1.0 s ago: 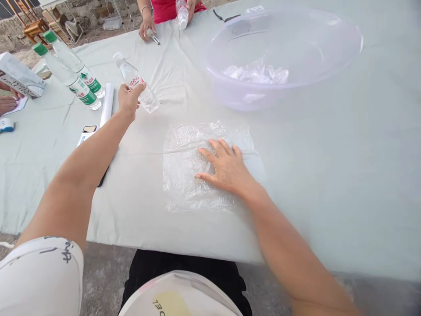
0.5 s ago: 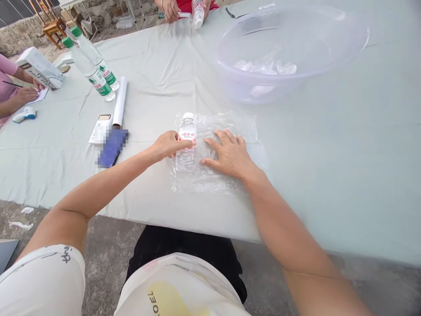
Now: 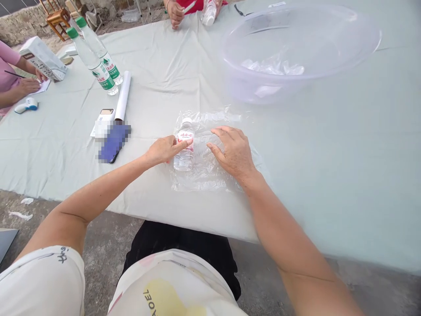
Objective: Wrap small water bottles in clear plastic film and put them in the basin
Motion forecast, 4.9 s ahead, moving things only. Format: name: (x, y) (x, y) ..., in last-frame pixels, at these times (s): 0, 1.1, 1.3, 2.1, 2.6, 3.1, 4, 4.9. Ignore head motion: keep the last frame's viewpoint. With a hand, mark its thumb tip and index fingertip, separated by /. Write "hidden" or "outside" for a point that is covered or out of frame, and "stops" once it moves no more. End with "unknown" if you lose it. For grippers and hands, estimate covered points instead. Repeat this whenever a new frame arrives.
small water bottle with red and white label: (185, 145) (185, 147) (186, 148) (186, 147) (185, 151) (181, 151) (189, 150) (228, 152)
sheet of clear plastic film: (210, 151) (206, 153) (210, 153) (215, 151) (214, 152) (204, 151) (204, 162) (237, 154)
left hand: (190, 139)/(175, 150) (167, 158)/(172, 147) (167, 137)/(176, 129) (178, 126)/(184, 123) (178, 126)/(184, 123) (162, 161)/(162, 164) (173, 183)/(173, 187) (256, 203)/(252, 188)
right hand: (208, 144)/(209, 132) (181, 169)/(178, 149) (181, 169)/(178, 150) (181, 169)/(179, 150) (181, 172)/(179, 155) (184, 162)/(183, 147) (172, 137)/(172, 139) (254, 126)/(242, 129)

